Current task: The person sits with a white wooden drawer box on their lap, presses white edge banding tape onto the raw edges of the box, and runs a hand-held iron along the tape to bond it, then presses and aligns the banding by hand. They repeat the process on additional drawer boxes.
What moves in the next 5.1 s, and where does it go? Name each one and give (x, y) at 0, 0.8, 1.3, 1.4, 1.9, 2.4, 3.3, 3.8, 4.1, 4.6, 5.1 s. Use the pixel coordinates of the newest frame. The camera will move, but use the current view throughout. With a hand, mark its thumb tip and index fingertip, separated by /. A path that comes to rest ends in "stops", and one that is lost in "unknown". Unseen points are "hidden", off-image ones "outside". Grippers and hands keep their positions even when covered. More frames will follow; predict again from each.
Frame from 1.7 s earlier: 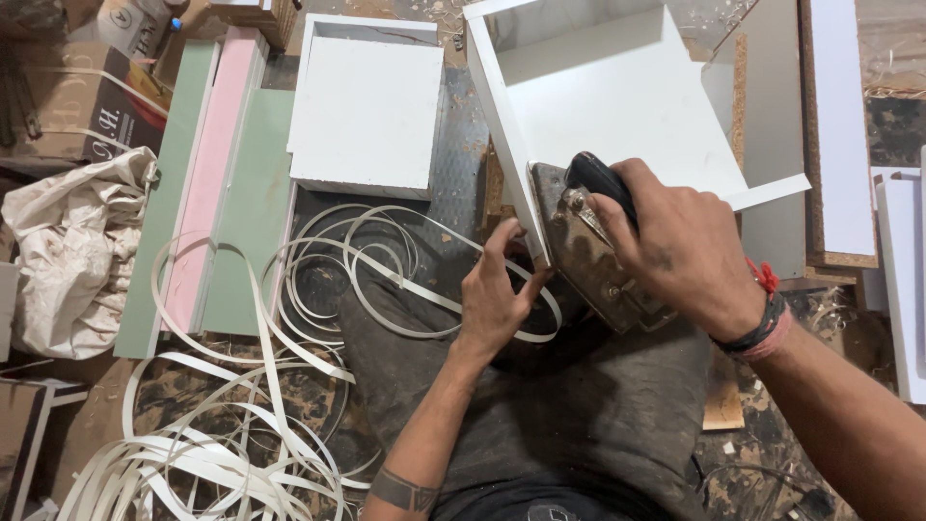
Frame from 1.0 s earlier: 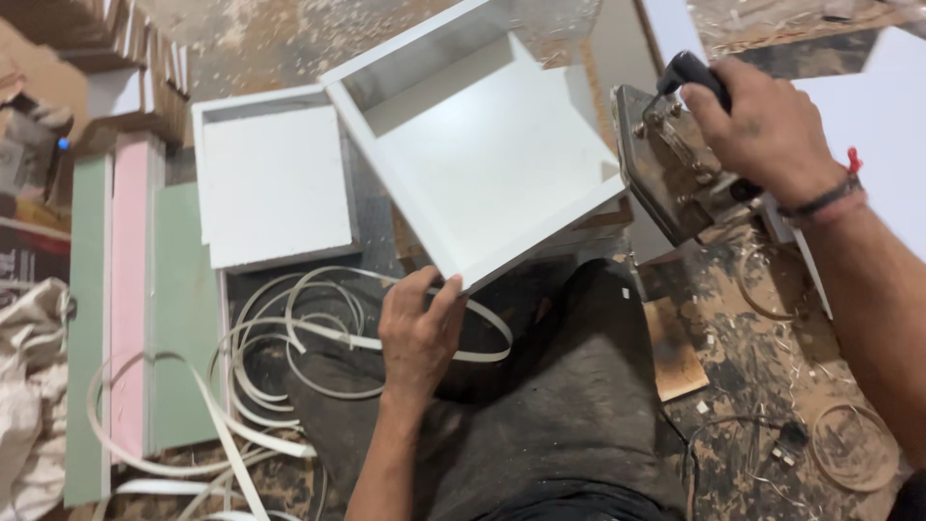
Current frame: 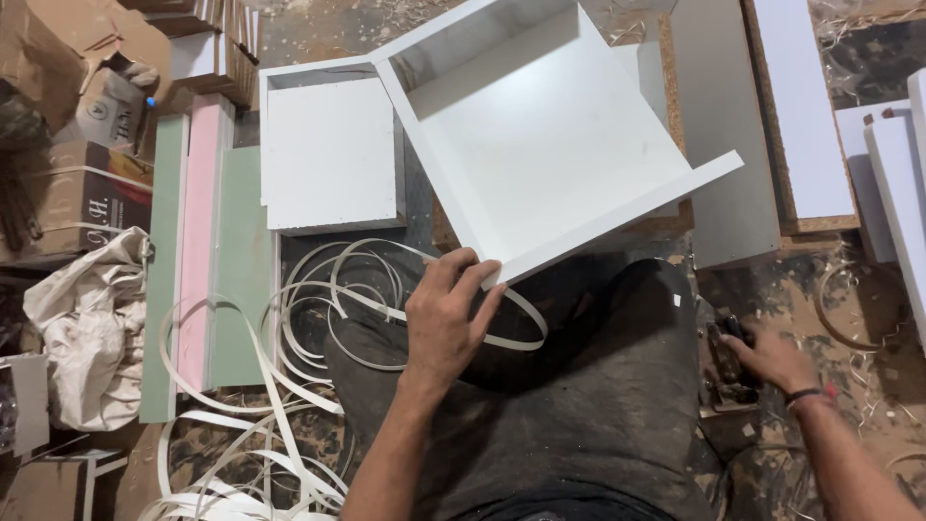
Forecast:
white drawer box: (543, 137) (521, 132) (525, 127) (523, 132) (532, 117) (520, 120) (532, 129) (541, 160) (522, 175) (485, 206) (401, 246)
left hand: (503, 286)/(492, 262) (499, 285)/(495, 270) (662, 239)/(633, 164) (633, 248)/(615, 169) (523, 274)/(518, 242) (544, 283)/(529, 214) (441, 239)/(464, 191) (473, 247)/(473, 237) (439, 289)/(378, 260) (395, 326)/(402, 296) (246, 424)/(304, 346)
right hand: (705, 326)/(726, 318) (635, 131)/(627, 132) (651, 109)/(635, 111) (647, 120)/(636, 121) (483, 253)/(469, 199) (676, 120)/(653, 100) (658, 146)/(659, 110) (675, 288)/(675, 275) (615, 252)/(597, 240) (597, 289)/(588, 261) (527, 295)/(526, 283)

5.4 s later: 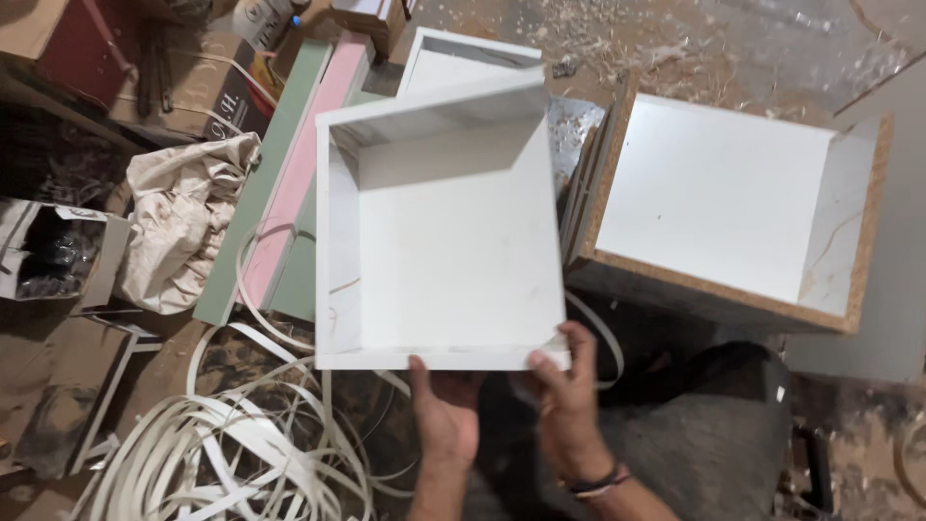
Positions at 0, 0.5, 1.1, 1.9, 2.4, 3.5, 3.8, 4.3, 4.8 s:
hand-held iron: (807, 473) (807, 473) (807, 473) (807, 473) (807, 473) (807, 473) (825, 487) outside (896, 354)
white drawer box: (441, 234) (426, 145) (450, 124) stops
white edge banding tape: (608, 340) (608, 340) (608, 340) (618, 360) (712, 287) (640, 272) (636, 269) (630, 268) (626, 266)
left hand: (411, 363)/(435, 335) (393, 193)/(404, 190) (447, 190)/(428, 186) (590, 362)/(591, 350) (573, 255)/(587, 240) (752, 313)/(764, 307) stops
right hand: (540, 358)/(558, 330) (599, 410)/(579, 402) (614, 419)/(603, 410) (634, 366)/(626, 363) (854, 328)/(847, 335) (850, 393)/(866, 399) (803, 408)/(802, 431) outside (903, 286)/(920, 316)

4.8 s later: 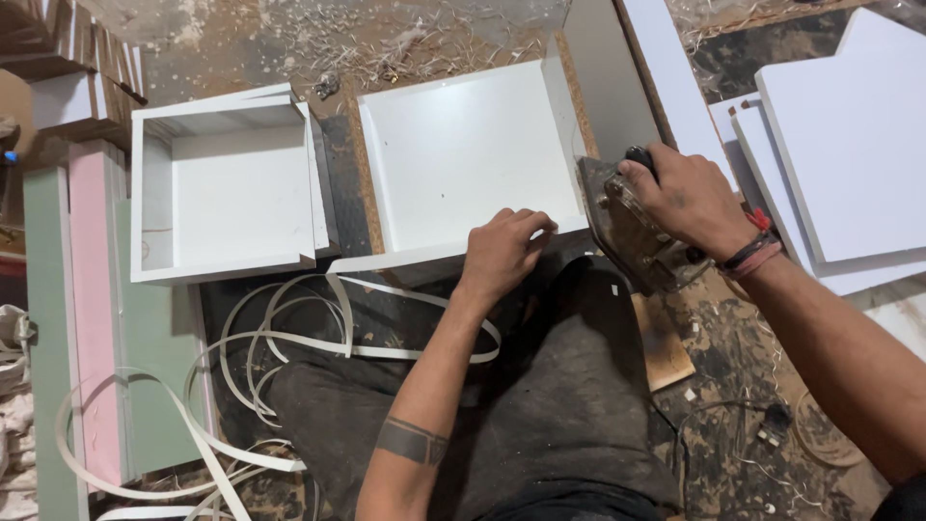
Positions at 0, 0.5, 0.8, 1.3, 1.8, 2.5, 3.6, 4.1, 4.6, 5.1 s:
hand-held iron: (637, 224) (532, 244) (546, 234) (612, 219) (434, 268) (364, 288) (347, 293) (366, 287) (471, 262) (675, 233)
white edge banding tape: (427, 255) (354, 266) (344, 276) (345, 276) (415, 301) (406, 301) (419, 354) stops
left hand: (546, 235)/(549, 231) (452, 254)/(451, 250) (447, 257)/(446, 252) (449, 258)/(443, 253) (396, 269)/(386, 259) (386, 249)/(385, 261) (358, 315)/(339, 290) (360, 294)/(352, 271) (399, 275)/(391, 256) (395, 267)/(390, 253)
right hand: (626, 165)/(652, 180) (509, 186)/(534, 194) (537, 189)/(546, 188) (616, 162)/(633, 160) (437, 207)/(463, 197) (394, 208)/(422, 201) (387, 210)/(412, 210) (390, 210)/(419, 205) (494, 189)/(516, 188) (682, 187)/(680, 197)

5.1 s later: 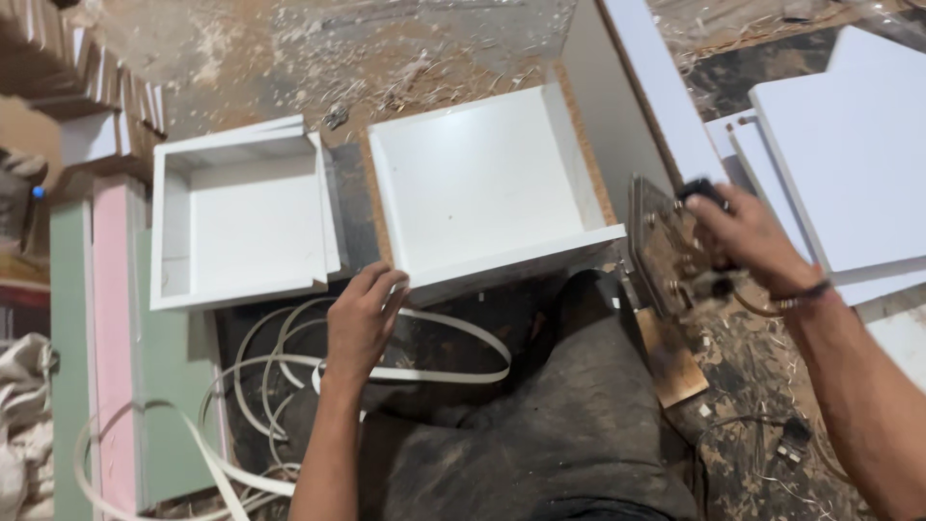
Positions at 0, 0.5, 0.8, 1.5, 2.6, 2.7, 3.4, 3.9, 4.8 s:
hand-held iron: (680, 249) (692, 350) (671, 347) stops
left hand: (407, 289)/(402, 275) (407, 286)/(402, 272) (409, 288)/(403, 271) (433, 238)/(421, 217) (440, 285)/(435, 249) (427, 273)/(422, 247) (442, 291)/(430, 252) (442, 290)/(428, 254) (441, 294)/(431, 261)
right hand: (686, 203)/(685, 212) (642, 312)/(650, 314) (638, 279)/(648, 275) (440, 273)/(426, 220) (457, 310)/(452, 228) (417, 316)/(421, 236) (626, 171)/(610, 161) (619, 224)/(615, 234) (620, 223)/(618, 222)

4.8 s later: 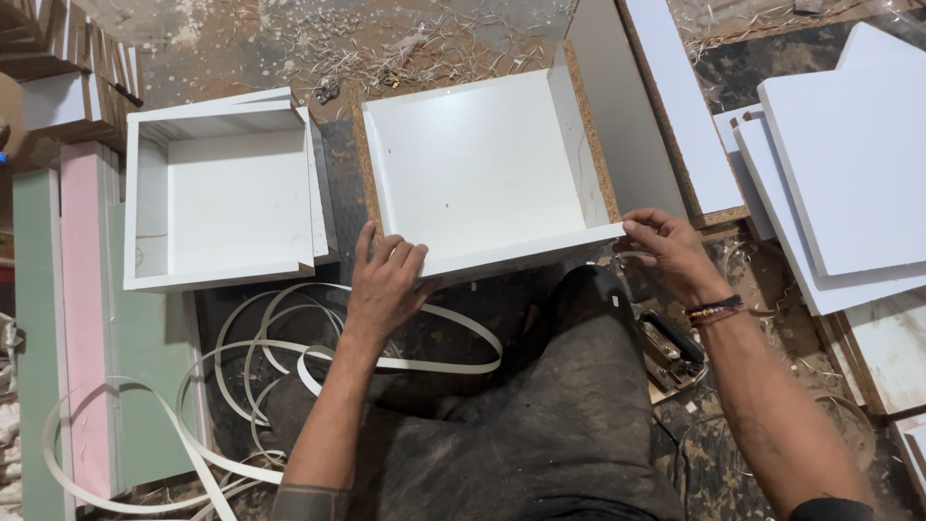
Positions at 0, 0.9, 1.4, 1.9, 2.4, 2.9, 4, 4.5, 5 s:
white drawer box: (485, 174) (485, 174) (485, 174) (485, 174) (423, 179) (449, 167) (450, 182) stops
white edge banding tape: (422, 365) (422, 365) (422, 365) (422, 365) (422, 365) (422, 365) (386, 310) (406, 307) (395, 356)
left hand: (434, 285)/(424, 251) (434, 285)/(425, 246) (434, 286)/(426, 235) (360, 223)/(412, 205) (490, 279)/(475, 275) (520, 266)/(529, 250) (116, 352)/(80, 360) (342, 385)/(324, 383) (379, 354)/(381, 340)
right hand: (623, 220)/(620, 218) (552, 190)/(548, 140) (482, 236)/(474, 173) (607, 250)/(609, 239) (586, 286)/(584, 291) (554, 310)/(559, 302) (605, 300)/(604, 275) (445, 338)/(452, 300) (429, 381)/(416, 336)

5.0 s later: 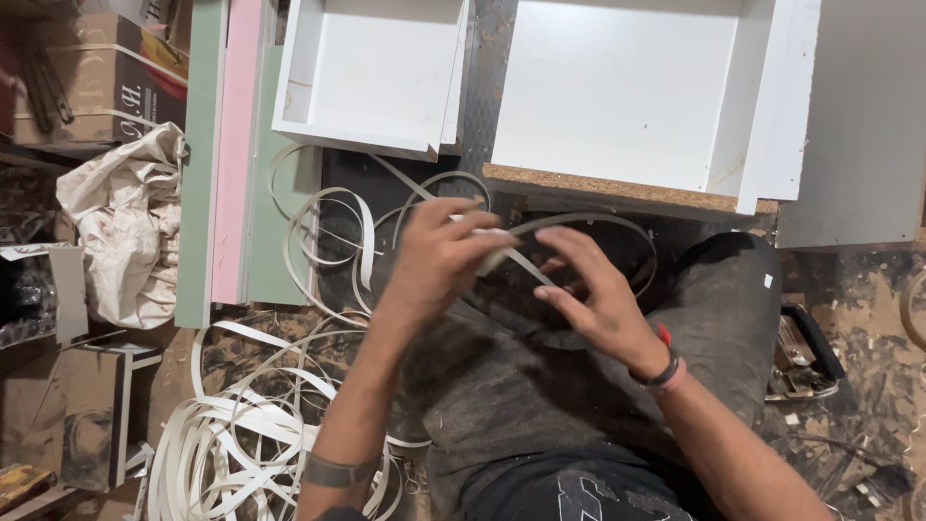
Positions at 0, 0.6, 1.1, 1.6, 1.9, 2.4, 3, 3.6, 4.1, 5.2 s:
hand-held iron: (803, 356) (803, 356) (803, 356) (803, 356) (803, 356) (803, 356) (809, 356) outside (859, 164) (606, 189)
white drawer box: (629, 90) (629, 90) (629, 90) (657, 49) (650, 45) (639, 48) stops
white edge banding tape: (518, 258) (646, 233) (644, 182) (693, 172) (680, 170) (598, 179) (595, 182) (586, 182) (576, 186) (422, 223)
left hand: (501, 251)/(510, 237) (555, 245)/(555, 245) (518, 182)/(521, 165) (562, 191)/(562, 169) (557, 196)/(552, 168) (707, 178)/(728, 164) (709, 179)/(716, 168) (712, 172)/(717, 164) (715, 172)/(716, 166) (535, 193)/(529, 179)
right hand: (541, 293)/(541, 244) (764, 212)/(754, 207) (746, 196)/(756, 186) (815, 137)/(823, 123) (795, 146)/(812, 132) (790, 149)/(805, 133) (793, 311)/(812, 312) outside (861, 106)/(875, 86) (598, 128)/(617, 108)

